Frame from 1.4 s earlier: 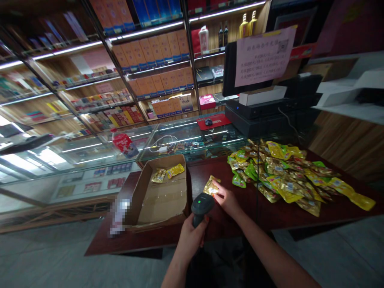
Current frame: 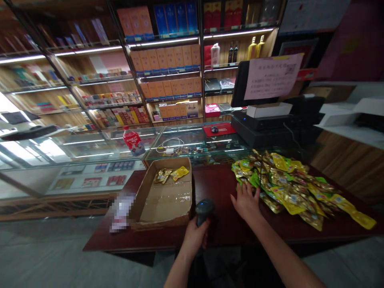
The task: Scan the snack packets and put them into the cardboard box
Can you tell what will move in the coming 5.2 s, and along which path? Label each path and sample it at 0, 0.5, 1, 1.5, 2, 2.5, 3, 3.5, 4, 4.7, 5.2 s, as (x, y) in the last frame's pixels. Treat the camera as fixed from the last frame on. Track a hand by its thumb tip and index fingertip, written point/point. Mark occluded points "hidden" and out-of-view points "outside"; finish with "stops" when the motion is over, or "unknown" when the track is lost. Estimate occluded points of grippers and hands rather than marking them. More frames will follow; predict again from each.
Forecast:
green snack packet: (245, 186) (228, 197) (230, 196) (225, 195) (221, 191) (220, 191) (221, 191) (193, 179) (170, 186) stops
left hand: (211, 217)/(207, 224) (210, 217)/(205, 224) (211, 218)/(208, 223) (211, 219)/(208, 224) (214, 226)/(210, 226) (215, 226)/(210, 230) (214, 222)/(210, 227) (210, 219)/(206, 224) stops
right hand: (234, 193)/(237, 182) (230, 202)/(229, 192) (232, 202)/(226, 194) (226, 197)/(224, 190) (225, 200)/(222, 188) (224, 199)/(220, 189) (224, 199)/(222, 188) (195, 185)/(192, 178) (220, 174)/(220, 166) (223, 195)/(219, 187) (226, 195)/(223, 187)

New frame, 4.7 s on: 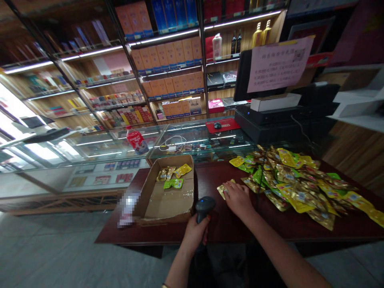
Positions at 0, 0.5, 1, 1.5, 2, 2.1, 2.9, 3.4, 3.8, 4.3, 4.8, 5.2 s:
gold snack packet: (226, 190) (223, 193) (222, 195) (222, 194) (222, 194) (222, 194) (226, 187) (173, 195) (162, 194) stops
yellow snack packet: (237, 162) (237, 162) (237, 162) (237, 162) (237, 162) (237, 162) (237, 162) (237, 162) (238, 160) (223, 188) (224, 194) (224, 194)
right hand: (226, 192)/(222, 184) (228, 192)/(225, 184) (228, 198)/(224, 191) (229, 198)/(224, 191) (230, 199)/(224, 191) (230, 199)/(224, 191) (231, 191)/(232, 183) (175, 194)/(167, 183) (224, 164)/(227, 156) (221, 196)/(216, 192) (225, 199)/(228, 184) (229, 200)/(225, 191)

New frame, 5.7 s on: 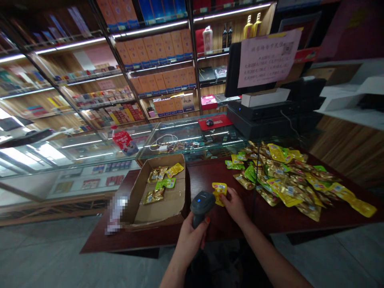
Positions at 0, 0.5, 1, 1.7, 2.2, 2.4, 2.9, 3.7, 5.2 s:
gray handheld barcode scanner: (202, 206) (208, 209) (209, 210) (198, 209) (195, 211) (200, 211) stops
yellow snack packet: (219, 193) (219, 190) (220, 189) (214, 175) (159, 190) (152, 188) stops
green snack packet: (234, 166) (234, 166) (234, 166) (234, 166) (234, 166) (234, 166) (221, 175) (214, 190) (222, 183)
left hand: (210, 216)/(206, 220) (216, 220)/(212, 223) (217, 222)/(212, 225) (207, 218)/(205, 220) (206, 220)/(203, 223) (207, 219)/(205, 223) (207, 217)/(204, 222) (207, 218)/(205, 223) (210, 220)/(206, 226)
right hand: (221, 194)/(222, 188) (221, 193)/(223, 187) (221, 193)/(223, 186) (215, 177)/(216, 171) (170, 180)/(169, 171) (209, 173)/(210, 164) (210, 187)/(211, 178) (216, 199)/(214, 188) (222, 192)/(218, 183)

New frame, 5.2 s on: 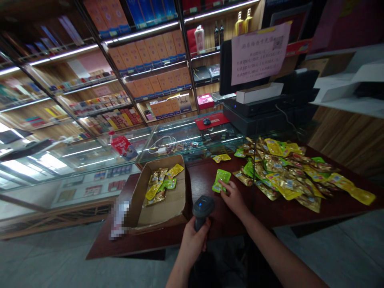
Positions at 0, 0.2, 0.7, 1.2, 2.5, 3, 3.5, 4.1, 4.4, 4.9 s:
green snack packet: (221, 181) (221, 180) (221, 180) (221, 181) (221, 181) (220, 181) (220, 182) (214, 179) (170, 188) (168, 194)
yellow snack packet: (221, 158) (221, 158) (221, 158) (221, 158) (221, 158) (221, 158) (221, 158) (221, 158) (221, 158) (214, 166)
left hand: (211, 219)/(208, 224) (212, 218)/(208, 223) (212, 218)/(208, 224) (212, 217)/(208, 218) stops
right hand: (222, 190)/(218, 181) (222, 190)/(218, 180) (224, 191)/(218, 181) (224, 192)/(217, 181) (223, 191)/(218, 182) (222, 191)/(217, 182) (221, 192)/(216, 183) (215, 187)/(212, 177) (185, 177)/(182, 167) (211, 171)/(208, 167)

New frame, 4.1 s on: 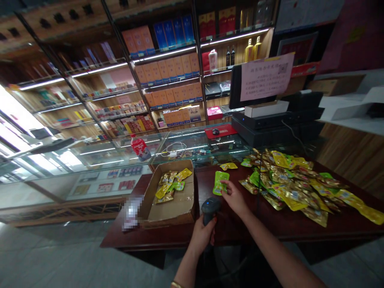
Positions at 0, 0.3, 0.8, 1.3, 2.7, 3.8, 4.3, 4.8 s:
green snack packet: (221, 183) (180, 187) (179, 192) stops
yellow snack packet: (229, 166) (229, 166) (221, 173) (220, 182) (218, 184) (219, 185) (218, 184) (190, 179)
right hand: (221, 191)/(219, 182) (194, 179)/(192, 169) (217, 177)/(215, 173) (222, 183)/(225, 174) (219, 187)/(217, 185) (219, 188)/(216, 182) (218, 188)/(217, 178) (192, 180)/(193, 166)

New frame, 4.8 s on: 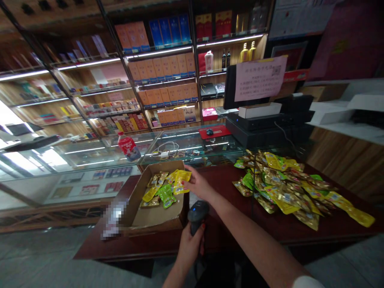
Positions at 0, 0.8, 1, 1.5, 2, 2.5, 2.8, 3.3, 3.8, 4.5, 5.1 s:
gray handheld barcode scanner: (197, 214) (195, 217) (201, 227) (200, 225) (200, 220) (202, 221) stops
yellow snack packet: (181, 182) (152, 215) stops
gold snack packet: (242, 188) (230, 195) (227, 198) (221, 204) (223, 204) (223, 204) (223, 204) (223, 204) (223, 205) (223, 203) (222, 207)
left hand: (205, 224)/(203, 225) (204, 226)/(201, 231) (209, 240)/(204, 246) (210, 238)/(205, 241) (209, 233)/(204, 239) (210, 236)/(207, 240) (210, 235)/(207, 240) (210, 236)/(206, 243) (212, 235)/(208, 242) (211, 234)/(207, 239) (211, 235)/(206, 239)
right hand: (183, 183)/(184, 167) (226, 202)/(221, 191) (233, 202)/(231, 191) (221, 206)/(227, 189) (223, 209)/(223, 198) (222, 210)/(223, 198) (222, 209)/(222, 198) (222, 209)/(223, 198) (222, 209)/(222, 198) (224, 209)/(224, 191) (220, 212)/(220, 196)

